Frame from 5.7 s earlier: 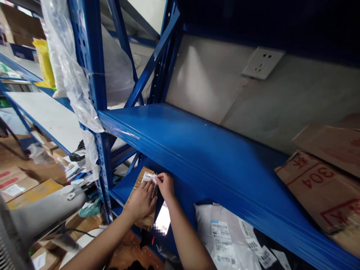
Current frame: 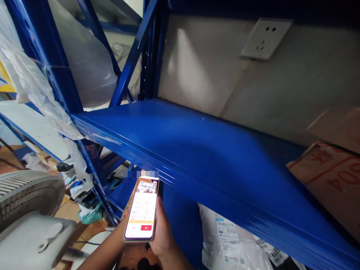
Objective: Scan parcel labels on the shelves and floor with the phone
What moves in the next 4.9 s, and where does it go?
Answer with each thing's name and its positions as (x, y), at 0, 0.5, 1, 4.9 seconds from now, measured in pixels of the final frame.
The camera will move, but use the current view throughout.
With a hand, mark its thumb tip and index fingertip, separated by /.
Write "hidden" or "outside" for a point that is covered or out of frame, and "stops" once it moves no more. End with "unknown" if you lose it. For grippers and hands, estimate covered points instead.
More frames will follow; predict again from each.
smartphone with lit screen: (142, 209) (145, 210) (175, 226) outside
right hand: (159, 197)/(145, 190) (146, 234)/(148, 192) (174, 246)/(177, 207) outside

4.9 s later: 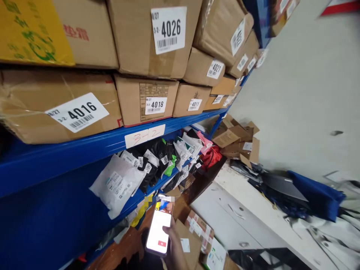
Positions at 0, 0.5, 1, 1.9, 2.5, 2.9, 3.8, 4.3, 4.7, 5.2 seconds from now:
smartphone with lit screen: (160, 227) (137, 223) (129, 228) (131, 229) (129, 229) (139, 222) (121, 215) (112, 212) (111, 208) (110, 209)
right hand: (162, 227)/(162, 212) (139, 218)/(143, 204) (136, 225)/(136, 208) (140, 236)/(137, 206) (131, 242)/(134, 209) (149, 213)/(141, 212) unknown

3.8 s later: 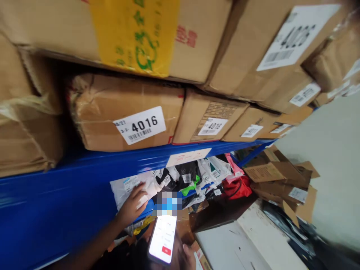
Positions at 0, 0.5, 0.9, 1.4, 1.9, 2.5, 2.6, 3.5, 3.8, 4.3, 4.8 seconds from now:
smartphone with lit screen: (132, 229) (125, 220) (125, 216) (124, 216) (125, 217) (148, 219) (155, 217) (164, 214) (149, 210) outside outside
left hand: (143, 200)/(146, 195) (95, 235)/(99, 222) (95, 240)/(100, 226) (96, 239)/(101, 228) (96, 240)/(101, 229) (98, 237)/(102, 226) (103, 229)/(103, 216) (52, 232)/(53, 228) (61, 244)/(64, 241) outside/(103, 241) outside/(101, 241)

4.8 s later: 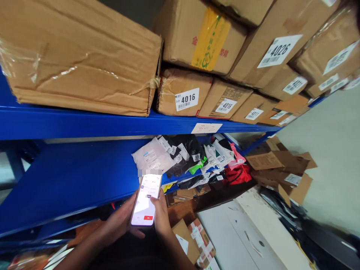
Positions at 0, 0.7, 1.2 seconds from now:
left hand: (141, 201)/(138, 189) (135, 203)/(134, 187) (132, 208)/(138, 186)
right hand: (151, 198)/(151, 188) (151, 203)/(147, 185) (151, 206)/(148, 187)

